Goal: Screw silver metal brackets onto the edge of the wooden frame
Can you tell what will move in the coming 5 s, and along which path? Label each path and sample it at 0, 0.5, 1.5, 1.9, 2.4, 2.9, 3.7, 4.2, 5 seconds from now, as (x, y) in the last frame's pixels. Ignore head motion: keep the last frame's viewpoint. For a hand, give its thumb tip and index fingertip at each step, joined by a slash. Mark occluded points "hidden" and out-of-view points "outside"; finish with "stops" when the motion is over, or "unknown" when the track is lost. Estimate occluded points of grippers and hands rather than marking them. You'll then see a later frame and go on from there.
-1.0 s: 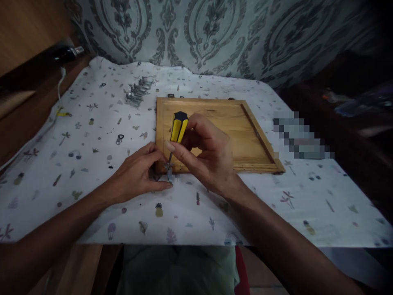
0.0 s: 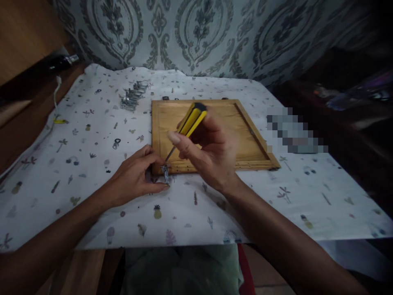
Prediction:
yellow and black screwdriver: (187, 132) (210, 189) (231, 181) stops
left hand: (168, 183)/(162, 170) (167, 184)/(164, 168) (168, 183)/(164, 168) (168, 182)/(165, 168) (169, 180)/(167, 166) (169, 181)/(167, 166) (168, 186)/(167, 163) (117, 133)/(120, 132) (137, 136)/(138, 140)
right hand: (165, 131)/(184, 138) (205, 189)/(203, 185) (176, 180)/(179, 186) (182, 176)/(174, 178) (187, 173)/(172, 174) (188, 172)/(175, 180) (184, 176)/(174, 179) (188, 177)/(173, 176) (187, 176)/(171, 175)

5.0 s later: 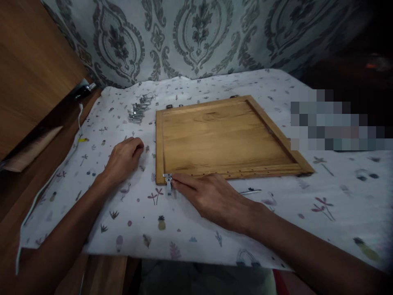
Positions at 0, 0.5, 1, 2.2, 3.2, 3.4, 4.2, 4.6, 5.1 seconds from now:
small silver screw: hidden (153, 155) (161, 167) (169, 175) stops
left hand: (141, 148)/(144, 151) (153, 158)/(152, 158) (161, 170)/(162, 170) (165, 178)/(168, 181) (166, 177)/(169, 184) (165, 178)/(168, 184) (167, 180)/(178, 177) (164, 184)/(171, 171) (170, 199)/(171, 175)
right hand: (190, 186)/(175, 185) (184, 187)/(176, 184) (184, 187)/(175, 185) (184, 188)/(178, 187) (187, 186)/(180, 191) (187, 187)/(180, 191) (184, 188)/(179, 190) (183, 189)/(176, 186) (185, 190)/(176, 186)

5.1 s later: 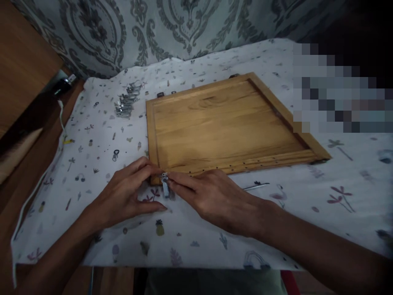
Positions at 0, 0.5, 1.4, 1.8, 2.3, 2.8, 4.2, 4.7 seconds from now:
yellow and black screwdriver: (247, 188) (247, 188) (247, 188) (247, 188) (247, 188) (247, 188) (186, 167) (187, 164)
left hand: (166, 202)/(166, 175) (165, 194)/(164, 177) (169, 197)/(163, 179) (169, 194)/(164, 180) (170, 195)/(164, 181) (168, 195)/(162, 180) (168, 193)/(160, 183) (169, 196)/(159, 184)
right hand: (183, 190)/(173, 186) (183, 190)/(172, 186) (184, 187)/(172, 186) (182, 184)/(169, 182) (182, 183)/(169, 183) (230, 200)/(223, 189) (162, 179)/(157, 174) (162, 176)/(161, 169)

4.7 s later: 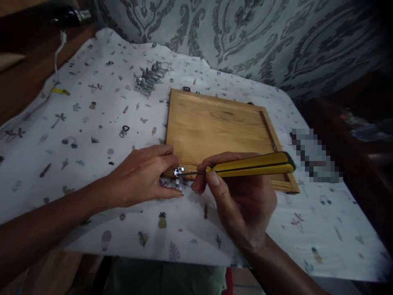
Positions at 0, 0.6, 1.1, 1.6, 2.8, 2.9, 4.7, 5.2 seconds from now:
yellow and black screwdriver: (236, 168) (225, 162) (219, 153) (221, 152) (232, 150) (231, 149) (230, 150) (238, 148)
right hand: (202, 171)/(207, 164) (190, 173)/(197, 165) (188, 166)/(197, 154) (193, 158)/(202, 154) (219, 149)/(213, 145) (219, 148)/(212, 145) (264, 128)/(228, 132) (267, 126)/(228, 134)

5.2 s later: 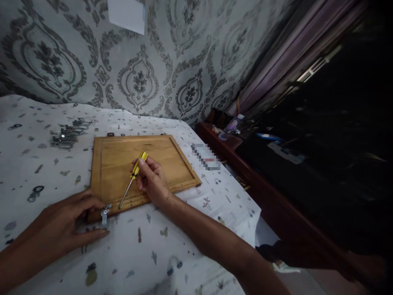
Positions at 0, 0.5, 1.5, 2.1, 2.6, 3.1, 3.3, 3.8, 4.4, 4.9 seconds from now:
yellow and black screwdriver: (135, 173) (135, 168) (122, 175) (109, 176) (120, 179) (119, 180) (119, 181) (113, 183) (108, 181) (107, 183)
small silver screw: (109, 206) (109, 206) (103, 205) (100, 206) (104, 207) (104, 209) (104, 208) (101, 208) stops
left hand: (103, 221)/(101, 214) (108, 225)/(101, 212) stops
right hand: (140, 157)/(134, 164) (135, 156)/(135, 159) (124, 170)/(120, 169) (103, 175)/(108, 170) (118, 179)/(118, 176) (116, 182)/(116, 177) (115, 184)/(115, 178) (107, 189)/(114, 175) (104, 183)/(108, 171) (103, 186)/(108, 175)

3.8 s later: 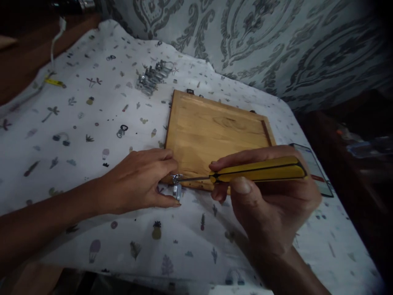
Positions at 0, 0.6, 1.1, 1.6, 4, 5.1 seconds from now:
yellow and black screwdriver: (244, 173) (238, 166) (236, 169) (240, 174) (240, 167) hidden
right hand: (230, 178)/(242, 159) (229, 167)/(237, 148) (231, 172)/(236, 155) (231, 176)/(242, 166) (253, 163)/(237, 151) unknown

